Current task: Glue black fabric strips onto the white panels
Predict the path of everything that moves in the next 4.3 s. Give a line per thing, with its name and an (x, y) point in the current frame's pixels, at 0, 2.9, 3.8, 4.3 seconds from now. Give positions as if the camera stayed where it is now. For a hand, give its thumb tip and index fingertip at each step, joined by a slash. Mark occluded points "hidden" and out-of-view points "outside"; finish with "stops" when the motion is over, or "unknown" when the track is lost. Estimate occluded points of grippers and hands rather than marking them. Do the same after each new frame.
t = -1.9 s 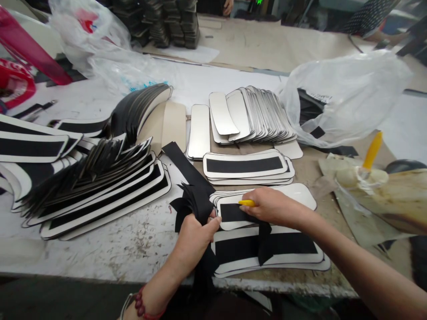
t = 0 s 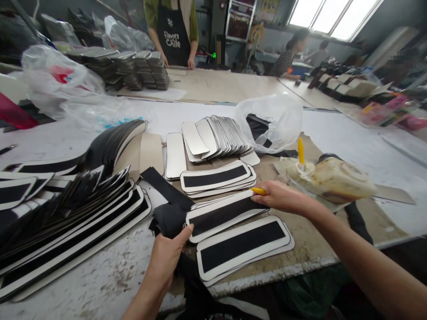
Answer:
yellow-handled glue brush: (263, 192) (287, 198) (288, 191) (302, 212)
bunch of black fabric strips: (170, 224) hidden (147, 212) (159, 212)
black fabric strip: (225, 214) (208, 209) (214, 206) (226, 209)
white rounded panel: (225, 214) (206, 211) (214, 208) (227, 212)
right hand: (253, 198)/(257, 203) (263, 186)/(271, 195) (265, 187)/(273, 197) (288, 183)/(290, 196)

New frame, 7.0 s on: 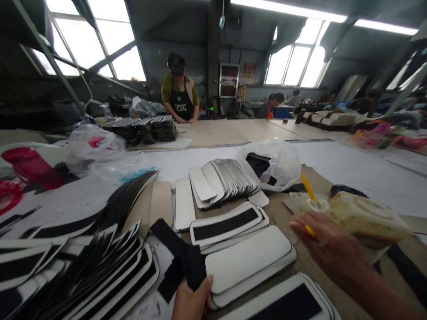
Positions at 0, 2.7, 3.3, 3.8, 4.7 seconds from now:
yellow-handled glue brush: (311, 232) (350, 247) (251, 262) (282, 249) (294, 242)
bunch of black fabric strips: (190, 267) hidden (188, 274) (190, 273) (187, 281)
right hand: (291, 227)/(292, 230) (342, 247)/(333, 239) (247, 256)/(247, 258) (280, 245)/(280, 246) (294, 242)/(292, 241)

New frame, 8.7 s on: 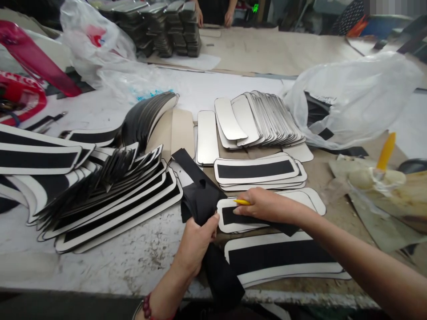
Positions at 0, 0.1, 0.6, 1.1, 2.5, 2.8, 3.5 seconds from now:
yellow-handled glue brush: (247, 203) (247, 202) (248, 201) (242, 203) (331, 207) (329, 206) (326, 202)
bunch of black fabric strips: (202, 207) (202, 207) (201, 206) (201, 206) (207, 205) (209, 204) (212, 205)
black fabric strip: (259, 218) (259, 217) (261, 217) (259, 218) (255, 209) stops
left hand: (220, 213)/(214, 230) (220, 213)/(214, 231) (220, 213)/(215, 231) (221, 211)/(216, 228) (230, 213)/(216, 234) (231, 211)/(219, 233) (235, 214)/(220, 235)
right hand: (235, 212)/(245, 215) (236, 212)/(244, 214) (237, 212)/(250, 216) (234, 212)/(242, 216) (292, 198)/(300, 202) (292, 199)/(297, 202) (291, 200)/(294, 200)

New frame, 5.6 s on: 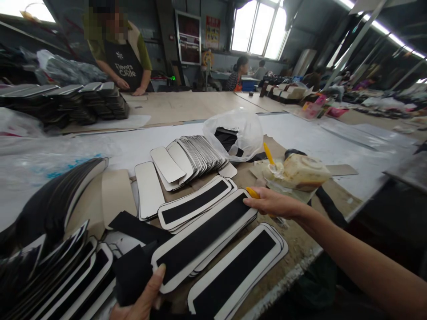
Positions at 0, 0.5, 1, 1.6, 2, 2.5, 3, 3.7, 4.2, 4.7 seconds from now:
yellow-handled glue brush: (260, 199) (265, 206) (265, 208) (266, 210) (265, 210) (267, 211) (262, 212) (265, 218) (269, 209) (273, 203)
bunch of black fabric strips: hidden (131, 275) (129, 277) (128, 278) (129, 279) (135, 278) (131, 283) (132, 278) (128, 275) (124, 268)
black fabric strip: (206, 235) (207, 232) (210, 232) (208, 235) (205, 237) (214, 234) (209, 235) (207, 236) (217, 226) (206, 230)
white rounded panel: (206, 236) (206, 234) (209, 234) (207, 237) (204, 239) (213, 236) (208, 238) (206, 238) (216, 228) (207, 232)
right hand: (241, 203)/(249, 205) (246, 203)/(254, 204) (244, 204)/(251, 208) (243, 209)/(249, 212) (245, 211)/(249, 211) (245, 213)/(248, 212) (243, 207)/(251, 212) (247, 203)/(248, 206) (252, 196)/(253, 201) (250, 192)/(252, 197)

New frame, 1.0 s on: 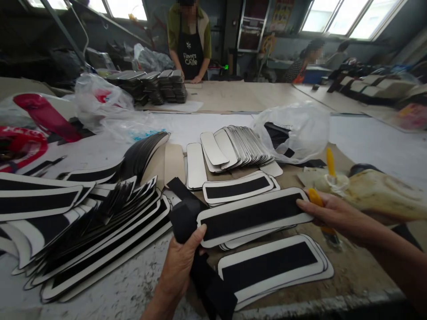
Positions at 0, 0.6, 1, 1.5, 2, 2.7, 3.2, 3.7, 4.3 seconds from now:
yellow-handled glue brush: (323, 217) (325, 220) (322, 219) (324, 221) (317, 220) (321, 227) (331, 220) (341, 214) hidden
black fabric strip: (254, 218) (250, 220) (247, 220) (256, 221) (251, 220) (250, 220) (263, 215) (252, 214) (266, 213)
white rounded panel: (254, 219) (250, 220) (247, 222) (256, 221) (251, 221) (250, 221) (265, 215) (255, 215) (268, 215)
left hand: (208, 225)/(205, 221) (207, 224)/(199, 221) (211, 229)/(201, 221) (209, 225)/(203, 221) (208, 227)/(202, 225) (212, 226)/(206, 224) (207, 221)/(203, 221) (209, 218)/(198, 209) (216, 221)/(213, 218)
right hand: (296, 204)/(301, 212) (294, 209)/(298, 215) (295, 211)/(299, 214) (295, 214)/(296, 215) (294, 207)/(299, 216) (300, 205)/(299, 208) (311, 199)/(308, 205) (312, 193)/(308, 200) unknown

